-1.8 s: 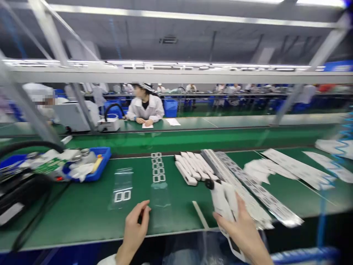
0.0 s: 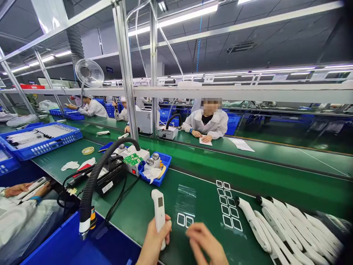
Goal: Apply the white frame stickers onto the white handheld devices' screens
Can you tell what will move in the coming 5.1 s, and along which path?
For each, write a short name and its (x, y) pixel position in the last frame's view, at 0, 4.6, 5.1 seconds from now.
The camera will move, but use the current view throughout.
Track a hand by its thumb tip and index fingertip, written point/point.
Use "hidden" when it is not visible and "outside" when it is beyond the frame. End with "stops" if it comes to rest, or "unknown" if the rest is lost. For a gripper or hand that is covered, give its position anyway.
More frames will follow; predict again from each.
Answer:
white handheld thermometer: (159, 216) outside outside
left hand: (172, 219)/(170, 219) (71, 259)/(91, 257) unknown

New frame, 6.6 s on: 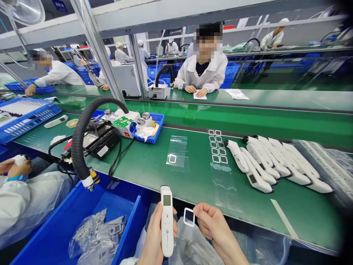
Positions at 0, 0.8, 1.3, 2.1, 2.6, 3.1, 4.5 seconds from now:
white handheld thermometer: (167, 221) (173, 227) (173, 227) (175, 223) (177, 220) (186, 172) (197, 111)
white frame sticker: (189, 216) (188, 194) (178, 202) (182, 201) (186, 210) (201, 175) hidden
white frame sticker: (172, 158) (172, 158) (172, 158) (172, 158) (172, 158) (172, 158) (188, 167)
clear backing film: (177, 152) (177, 152) (177, 152) (177, 152) (177, 152) (177, 152) (189, 155)
left hand: (163, 201)/(174, 211) (170, 199)/(185, 214) (173, 199)/(187, 213) (176, 197)/(189, 217) (188, 215)/(189, 217) (172, 161)/(174, 163) (188, 156)/(186, 161)
right hand: (193, 206)/(195, 214) (194, 188)/(195, 195) (184, 192)/(185, 201) (189, 192)/(183, 190) (185, 195)/(183, 198) (204, 168)/(204, 165) (196, 160)/(191, 164)

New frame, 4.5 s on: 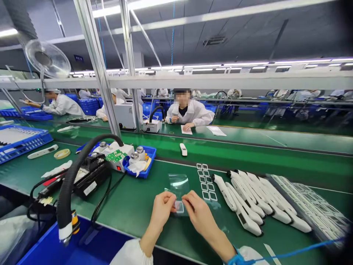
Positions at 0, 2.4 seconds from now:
clear backing film: (179, 193) outside
left hand: (178, 194)/(176, 199) outside

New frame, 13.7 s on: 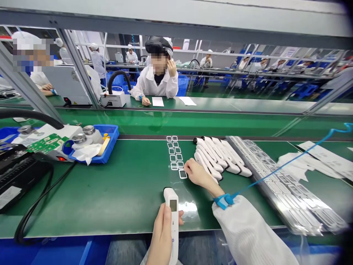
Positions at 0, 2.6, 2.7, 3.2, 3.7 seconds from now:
white handheld thermometer: (173, 225) (90, 192) stops
long sheet of white frame stickers: hidden (119, 215) (126, 218) (125, 242) (126, 235)
thin white sticker waste strip: hidden hidden hidden (138, 229) (135, 218)
left hand: (168, 203)/(179, 214) (111, 184)/(119, 181) (124, 190)/(131, 188) (137, 209)/(139, 212) (137, 199)/(135, 210)
right hand: (188, 167)/(187, 171) (142, 212)/(146, 207) (143, 186)/(146, 182) (136, 193)/(147, 201) (140, 184)/(142, 183)

